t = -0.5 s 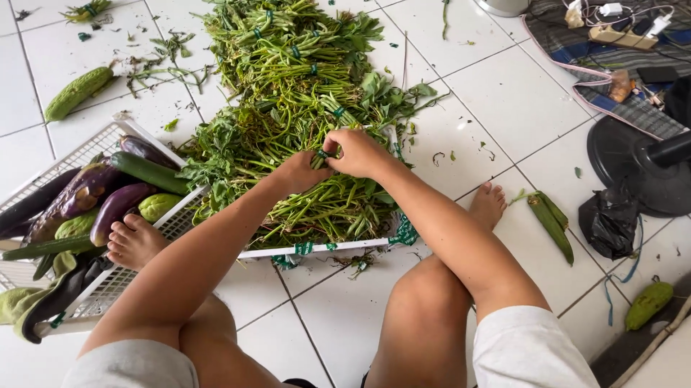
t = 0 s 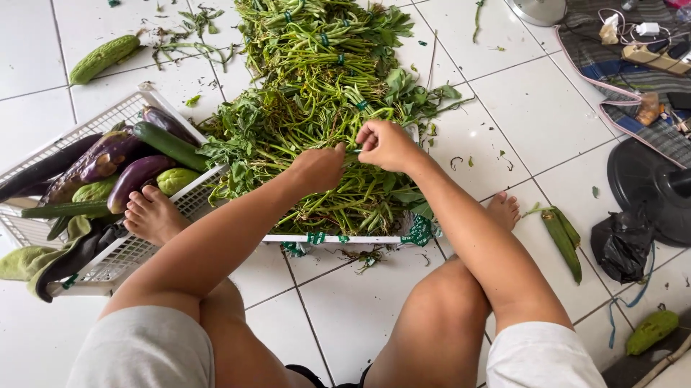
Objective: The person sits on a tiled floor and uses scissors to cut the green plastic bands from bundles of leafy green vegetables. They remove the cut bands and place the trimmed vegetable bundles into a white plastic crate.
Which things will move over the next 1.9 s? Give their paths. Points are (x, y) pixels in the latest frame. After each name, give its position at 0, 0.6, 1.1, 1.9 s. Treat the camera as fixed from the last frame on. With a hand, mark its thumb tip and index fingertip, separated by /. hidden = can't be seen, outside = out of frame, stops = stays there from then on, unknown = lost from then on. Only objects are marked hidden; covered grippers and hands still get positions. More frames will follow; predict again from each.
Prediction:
green plastic band: (354, 150) (427, 174) hidden hidden
bundle of leafy green stems: (348, 161) (351, 154) (339, 149) (330, 151)
left hand: (339, 168)/(339, 147) (324, 165)/(324, 148) (323, 160)/(313, 139) (309, 171)/(302, 148)
right hand: (361, 157)/(360, 143) (441, 173)/(439, 166) (454, 186)/(456, 189) (450, 219)/(444, 217)

